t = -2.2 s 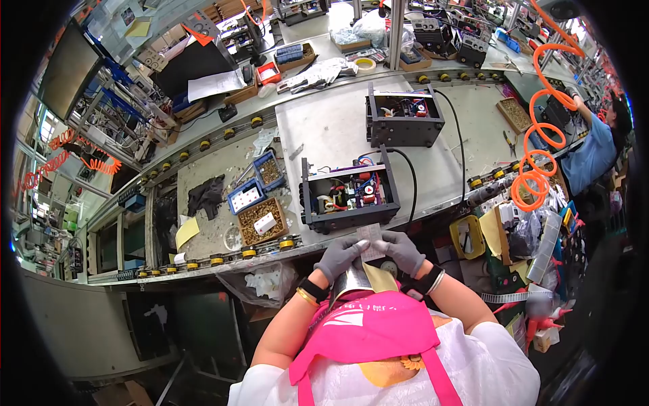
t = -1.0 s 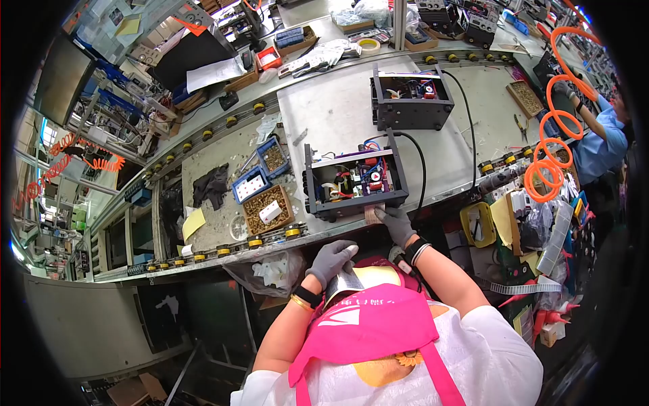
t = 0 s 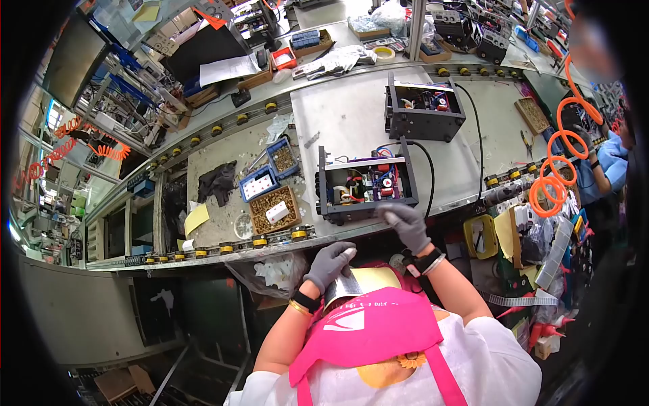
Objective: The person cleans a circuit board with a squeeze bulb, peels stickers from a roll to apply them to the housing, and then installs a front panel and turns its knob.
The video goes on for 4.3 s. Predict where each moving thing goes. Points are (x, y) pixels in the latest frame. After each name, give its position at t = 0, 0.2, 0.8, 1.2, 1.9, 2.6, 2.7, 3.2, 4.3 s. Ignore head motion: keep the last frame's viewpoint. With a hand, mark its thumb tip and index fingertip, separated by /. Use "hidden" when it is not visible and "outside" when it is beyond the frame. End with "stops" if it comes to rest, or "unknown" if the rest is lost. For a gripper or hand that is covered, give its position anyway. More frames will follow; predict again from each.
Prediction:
yellow label backing strip: (362, 282) (371, 276) (374, 215) (386, 242) (418, 231) (429, 234) (420, 233) (408, 230) (411, 226)
silver label sticker: hidden hidden hidden (400, 257) (445, 190) (442, 178) (447, 153) (438, 133) (440, 126)
left hand: (353, 251)/(355, 248) (367, 249)/(370, 241) (388, 254)/(385, 231) (398, 253)/(395, 230) (396, 217)/(394, 215) (420, 198)/(419, 197) (406, 198)/(404, 193) (393, 196)/(397, 199) (392, 196)/(396, 200)
right hand: (389, 213)/(384, 205) (388, 237)/(380, 226) (402, 247)/(398, 224) (411, 240)/(407, 224) (463, 192)/(455, 190) (448, 176)/(442, 172) (450, 155)/(446, 152) (441, 132)/(440, 131) (441, 132)/(438, 134)

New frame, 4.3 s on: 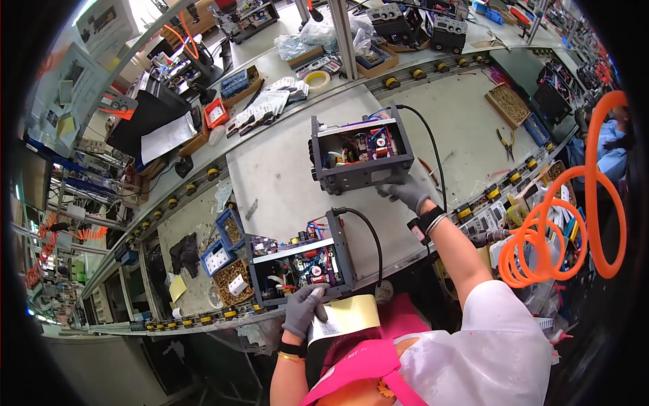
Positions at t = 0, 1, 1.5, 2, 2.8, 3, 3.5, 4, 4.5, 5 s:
yellow label backing strip: (345, 317) (384, 316) (459, 313) (443, 354) (457, 354) (425, 343) (401, 339) (436, 333) (442, 354) (429, 370)
silver label sticker: hidden hidden hidden (438, 363) (481, 351) (474, 321) (465, 282) stops
left hand: (320, 291)/(328, 289) (373, 322)/(370, 297) (431, 343)/(433, 320) (438, 355)/(446, 344) (425, 370)/(441, 349) (405, 358)/(415, 340) (387, 354)/(394, 330) (417, 351)/(431, 335) (414, 368)/(426, 353) (416, 366)/(433, 359)
right hand: (383, 184)/(381, 185) (396, 324)/(389, 307) (455, 336)/(465, 319) (449, 360)/(455, 345) (486, 368)/(488, 359) (466, 343)/(483, 326) (455, 299)/(466, 281) (425, 356)/(441, 345) (418, 369)/(429, 365) (425, 386)/(436, 379)

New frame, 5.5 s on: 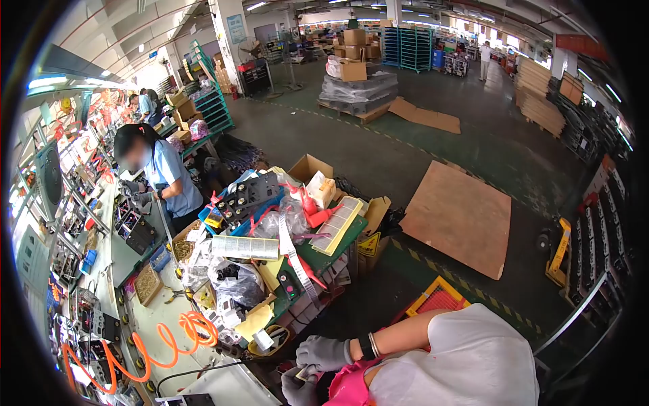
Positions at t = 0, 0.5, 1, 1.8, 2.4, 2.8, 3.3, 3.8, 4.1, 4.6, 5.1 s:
yellow label backing strip: (303, 371) (300, 372) (312, 384) outside hidden hidden hidden hidden hidden hidden hidden
silver label sticker: hidden hidden (277, 335) (274, 322) hidden hidden hidden hidden hidden hidden hidden
left hand: (313, 376)/(299, 368) (309, 375)/(298, 366) (317, 393)/(303, 390) outside unknown
right hand: (309, 372)/(303, 366) (307, 372)/(304, 368) (284, 333)/(276, 331) (287, 334)/(278, 325) outside outside outside outside outside outside outside

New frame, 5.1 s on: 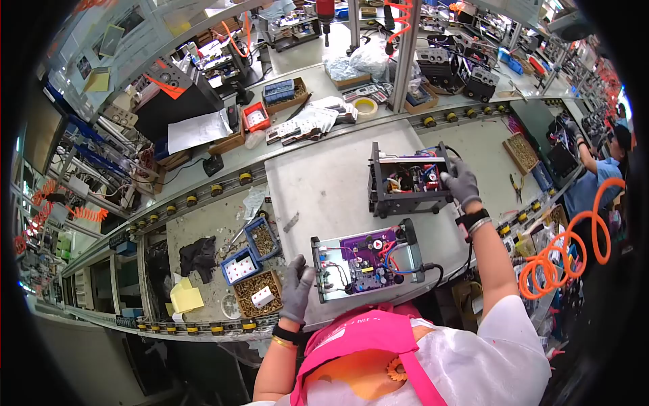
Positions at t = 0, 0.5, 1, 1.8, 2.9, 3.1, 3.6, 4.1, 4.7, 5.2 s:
black welder housing with purple circuit board: (367, 262) (366, 258) (365, 259) (362, 263) (377, 255) (385, 239) (390, 227) stops
black welder housing with purple circuit board: (409, 181) (410, 181) (408, 179) (330, 187) (327, 203) (329, 215) (329, 236) stops
left hand: (310, 271)/(302, 258) (328, 270)/(317, 251) (328, 270)/(317, 252) (248, 239)/(258, 234) (276, 208)/(290, 213) (282, 234)/(293, 235) (295, 278)/(304, 274) (304, 293)/(311, 296) (349, 287)/(353, 287) (353, 284)/(356, 283)
right hand: (441, 180)/(447, 162) (442, 166)/(444, 143) (440, 166)/(436, 140) (422, 203)/(416, 198) (416, 235)/(415, 234) (407, 204)/(406, 200) (410, 190)/(404, 183) (430, 278)/(425, 279) (410, 275)/(415, 275) (398, 280)/(399, 279)

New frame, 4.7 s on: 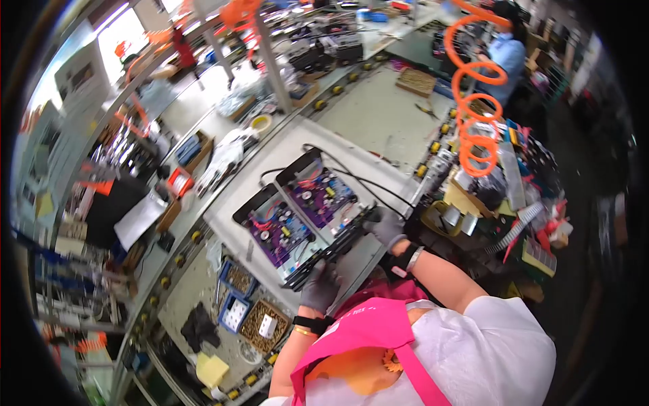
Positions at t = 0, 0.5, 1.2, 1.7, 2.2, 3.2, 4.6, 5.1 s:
left hand: (320, 264)/(324, 263) (322, 261)/(326, 259) (318, 260)/(325, 264) (309, 268)/(312, 274) (304, 275)/(306, 273) (396, 259)/(404, 262) (345, 266)/(355, 266) (342, 274)/(349, 270)
right hand: (365, 225)/(370, 222) (357, 233)/(359, 234) (370, 242)/(372, 236) (455, 170)/(456, 170) (464, 172)/(464, 175) (422, 245)/(417, 237) (362, 279)/(354, 261) (358, 270)/(350, 263)

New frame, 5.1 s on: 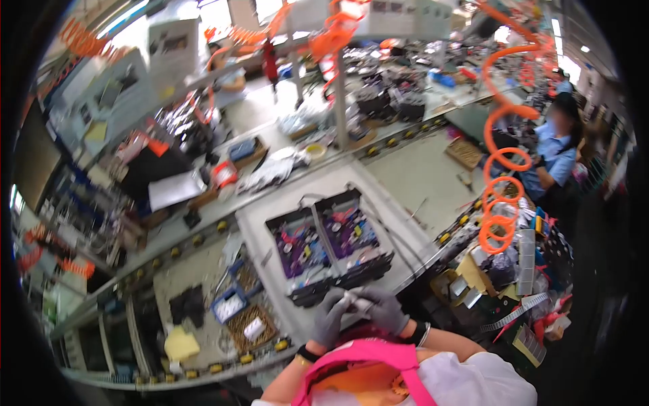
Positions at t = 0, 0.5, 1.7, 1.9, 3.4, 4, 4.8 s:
pink front panel overlay with holes: hidden (366, 293) (319, 293) stops
left hand: (344, 300)/(351, 299) (257, 312)/(260, 313) (296, 305)/(298, 303) (295, 305)/(298, 303) (294, 303)/(295, 309) (294, 302)/(295, 306) (297, 300)/(283, 293)
right hand: (359, 301)/(354, 294) (394, 284)/(390, 283) (343, 289)/(345, 289) (342, 289)/(345, 288) (340, 287)/(345, 287) (340, 285)/(343, 285) (349, 285)/(361, 286)

